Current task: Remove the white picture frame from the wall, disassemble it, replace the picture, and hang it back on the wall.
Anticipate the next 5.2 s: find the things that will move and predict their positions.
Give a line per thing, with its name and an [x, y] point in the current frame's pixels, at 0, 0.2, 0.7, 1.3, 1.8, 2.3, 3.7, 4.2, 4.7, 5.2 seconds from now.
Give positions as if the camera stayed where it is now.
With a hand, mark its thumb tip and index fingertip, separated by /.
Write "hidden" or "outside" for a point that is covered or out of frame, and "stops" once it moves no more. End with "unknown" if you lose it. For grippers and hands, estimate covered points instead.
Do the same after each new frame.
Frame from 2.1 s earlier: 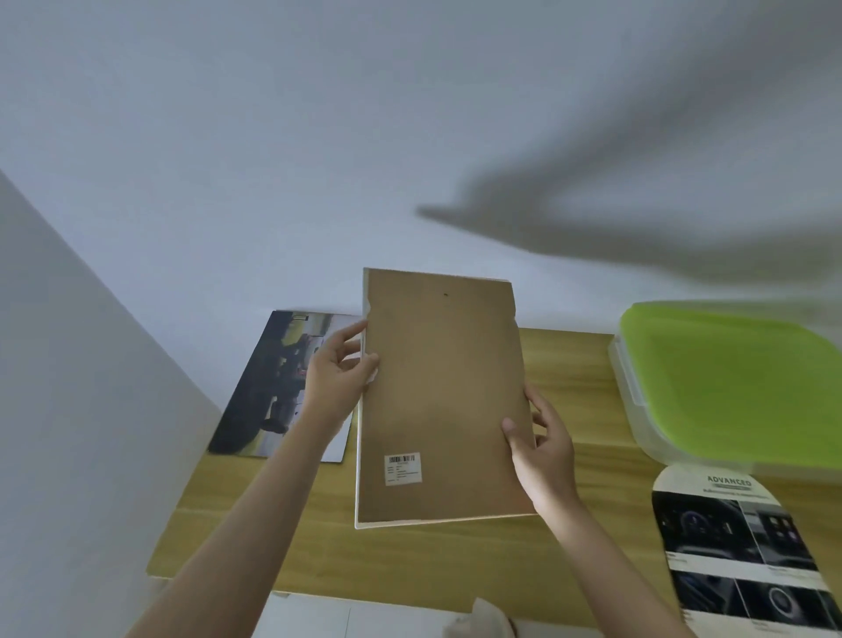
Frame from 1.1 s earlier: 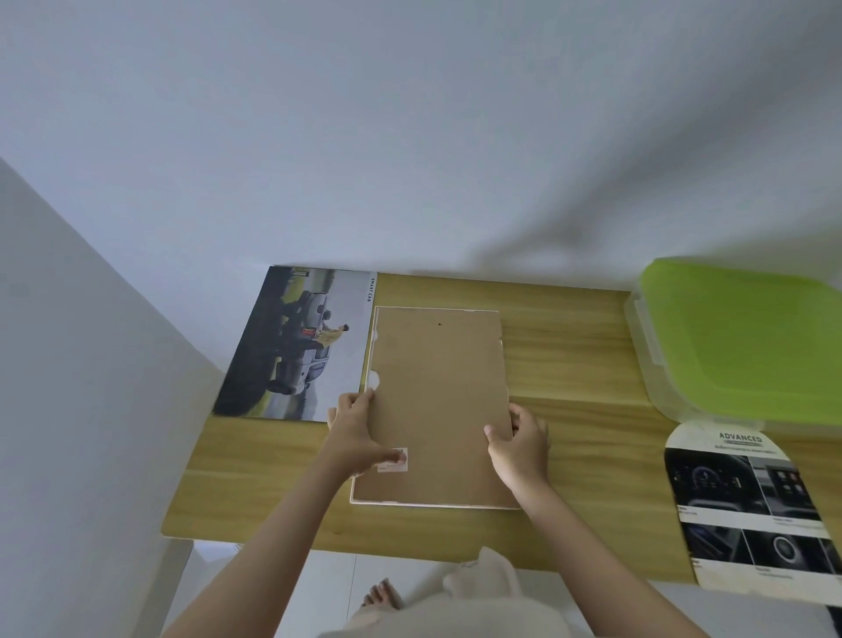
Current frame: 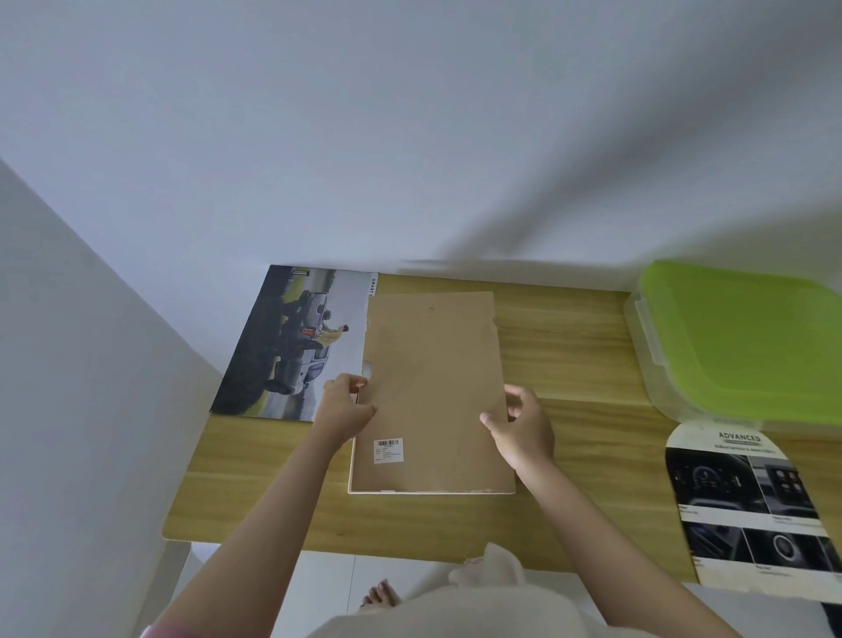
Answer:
brown cardboard backing board: [432, 391] [437, 389] [437, 370] [538, 359] [633, 378] [634, 369] [551, 337] stops
white paper sheet: hidden hidden hidden [425, 383] [425, 383] [425, 383] [428, 384] [427, 378] [430, 372] [436, 362]
left hand: [370, 408]/[364, 383] [372, 402]/[369, 379] [369, 387]/[369, 365] [446, 362]/[442, 347] [541, 415]/[521, 378] [542, 426]/[526, 402] [381, 452]/[365, 369] [383, 450]/[365, 370] [384, 448]/[363, 368] [372, 406]/[364, 351]
right hand: [486, 412]/[501, 390] [491, 411]/[507, 388] [485, 399]/[507, 376] [563, 387]/[584, 367] [626, 412]/[644, 393] [603, 426]/[622, 398] [447, 342]/[475, 310] [460, 341]/[486, 304] [486, 358]/[490, 323] [505, 352]/[517, 320]

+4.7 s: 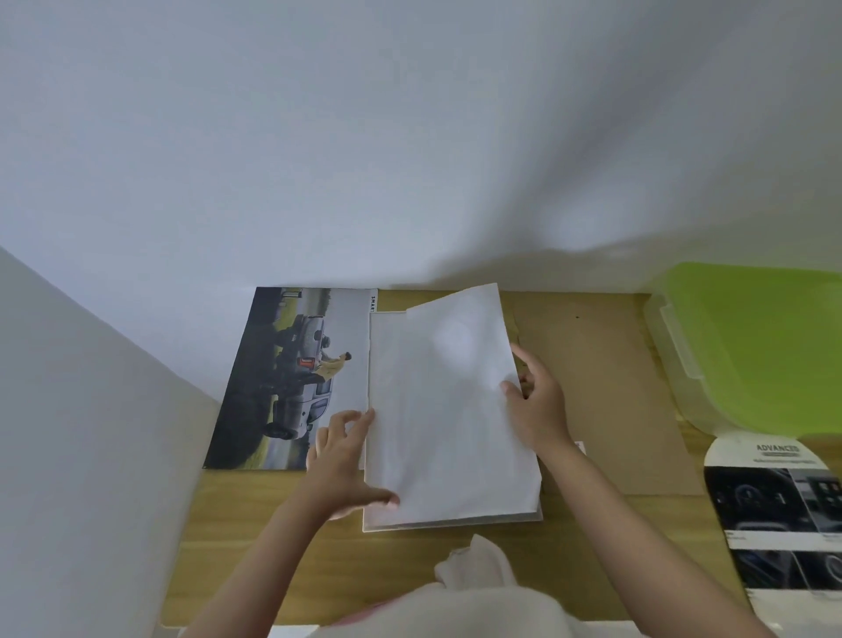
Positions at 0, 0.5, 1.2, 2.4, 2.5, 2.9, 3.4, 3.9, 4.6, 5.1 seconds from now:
white paper sheet: [450, 408] [460, 403] [640, 484] outside outside outside outside outside [775, 461] [775, 461]
left hand: [405, 497]/[372, 403] [390, 453]/[375, 391] [505, 447]/[528, 402] [774, 562]/[725, 447] [769, 556]/[719, 447] [770, 545]/[711, 448] [772, 541]/[717, 446] [765, 515]/[714, 446] [319, 446]/[291, 422] [245, 452]/[223, 418]
right hand: [509, 384]/[509, 344] [533, 381]/[544, 344] [750, 430]/[774, 411] outside outside outside outside outside [461, 412]/[471, 383] [339, 356]/[344, 329]

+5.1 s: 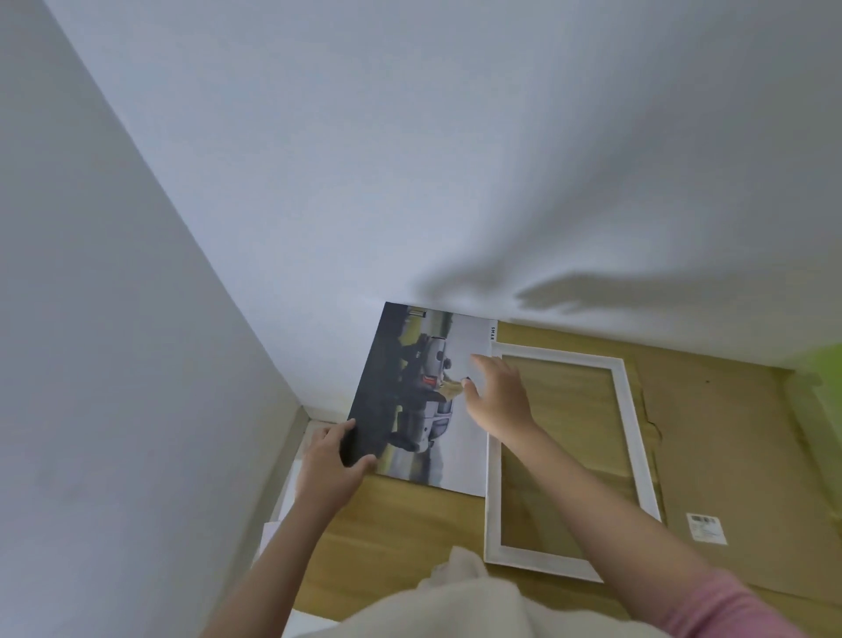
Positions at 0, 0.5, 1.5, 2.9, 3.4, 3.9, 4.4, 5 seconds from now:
double-sided car picture: [424, 395] [426, 400] [427, 393] [567, 456] [564, 452] [557, 442] stops
left hand: [373, 456]/[354, 419] [367, 459]/[351, 424] [362, 451]/[351, 430] [518, 530]/[505, 495] [497, 529]/[498, 488] [495, 509]/[489, 470] [642, 516]/[628, 488] [725, 558]/[689, 527]
right hand: [468, 379]/[472, 355] [473, 353]/[487, 338] [475, 334]/[489, 309] [629, 406]/[636, 378] [620, 398]/[629, 373] [620, 388]/[628, 363] [751, 493]/[772, 472] [815, 540]/[833, 531]

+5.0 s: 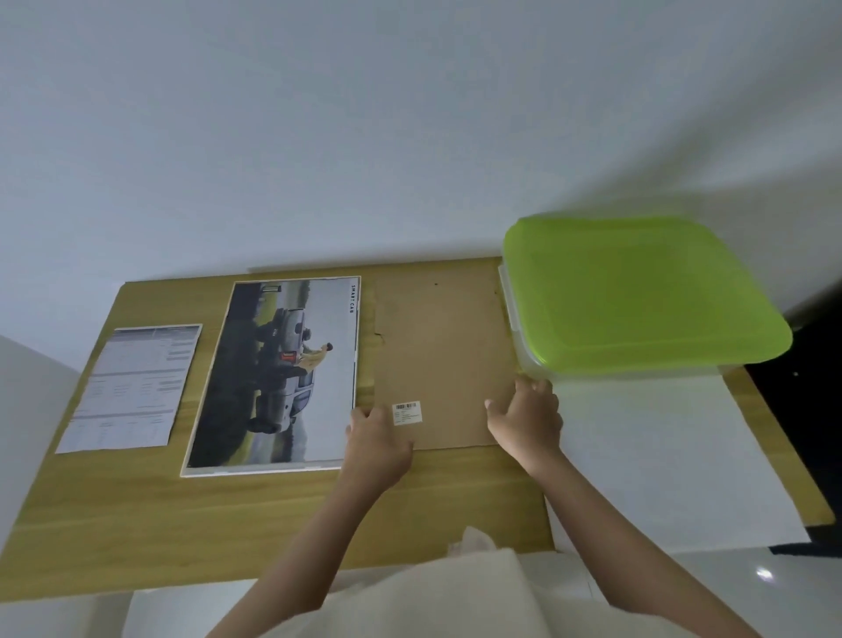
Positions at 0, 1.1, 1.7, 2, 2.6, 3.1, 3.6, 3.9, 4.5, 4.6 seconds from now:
large white picture frame: [280, 374] [280, 374] [280, 374] [283, 374] [285, 375] [286, 372] [294, 378] [298, 380] [295, 376] [293, 374]
brown cardboard backing board: [443, 357] [302, 368] [293, 371] [297, 371] [298, 372] [299, 371] [304, 383] [306, 386] [304, 382] [302, 379]
left hand: [410, 435]/[390, 417] [222, 455]/[211, 409] [201, 447]/[203, 407] [203, 448]/[205, 409] [205, 449]/[213, 402] [214, 424]/[216, 399] [242, 345]/[230, 311] [254, 330]/[243, 298] [245, 336]/[237, 308] [244, 356]/[232, 323]
right hand: [492, 398]/[515, 386] [335, 411]/[375, 372] [315, 417]/[356, 378] [324, 425]/[356, 384] [331, 430]/[355, 388] [331, 415]/[352, 381] [328, 330]/[349, 296] [329, 328]/[353, 284] [330, 335]/[354, 299] [330, 357]/[354, 311]

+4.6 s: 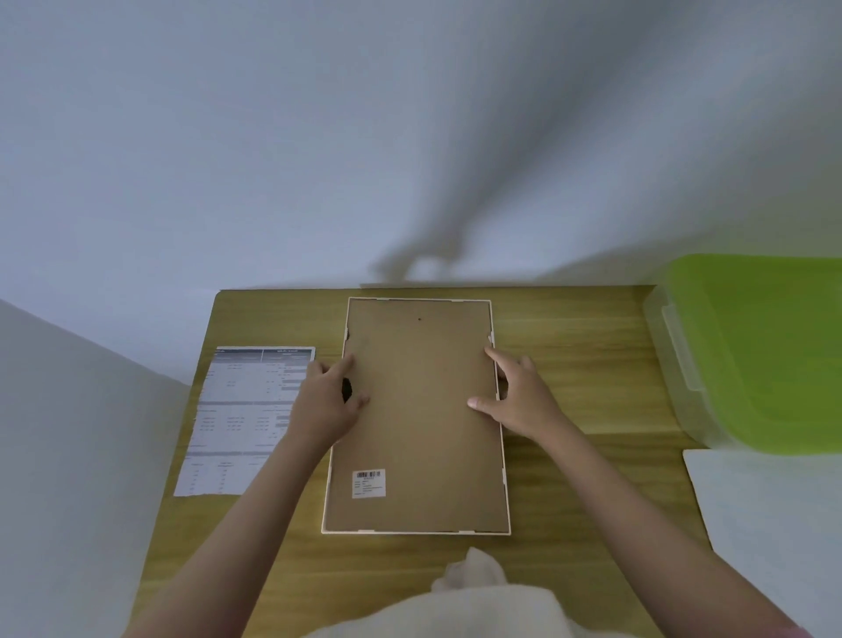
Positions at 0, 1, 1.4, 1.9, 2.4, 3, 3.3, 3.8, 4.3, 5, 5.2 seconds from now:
large white picture frame: [418, 412] [440, 417] [431, 380] [445, 388] [429, 363] [648, 88] outside outside outside outside outside
brown cardboard backing board: [418, 412] [438, 423] [432, 394] hidden hidden hidden hidden hidden hidden hidden hidden
double-sided car picture: hidden hidden hidden [432, 391] [425, 370] [655, 87] hidden outside outside outside outside
left hand: [368, 390]/[349, 349] [347, 506]/[357, 437] [337, 524]/[335, 469] [411, 590]/[419, 524] [359, 423]/[329, 347] [442, 186]/[449, 33] unknown
right hand: [468, 400]/[487, 344] [490, 483]/[535, 440] [457, 471]/[502, 411] [439, 432]/[539, 346] [547, 415]/[588, 368] outside unknown

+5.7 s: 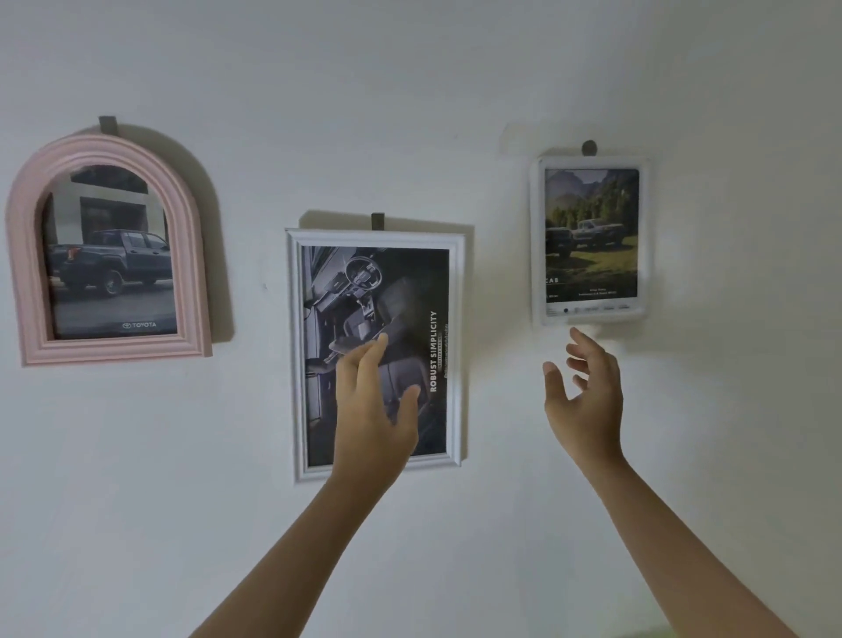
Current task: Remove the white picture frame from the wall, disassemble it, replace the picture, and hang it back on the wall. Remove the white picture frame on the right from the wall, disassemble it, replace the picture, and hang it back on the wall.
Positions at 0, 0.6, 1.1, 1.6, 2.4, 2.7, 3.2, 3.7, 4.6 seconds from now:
small white frame with landscape truck photo: [591, 239] [587, 242] [589, 236] [549, 348] outside outside outside outside outside
left hand: [413, 387]/[386, 338] [551, 335]/[528, 281] [555, 317]/[543, 261] [489, 455]/[475, 375] outside outside outside outside outside
right hand: [546, 369]/[568, 333] [602, 331]/[655, 278] [603, 320]/[651, 266] [602, 377]/[637, 311] outside outside outside outside outside

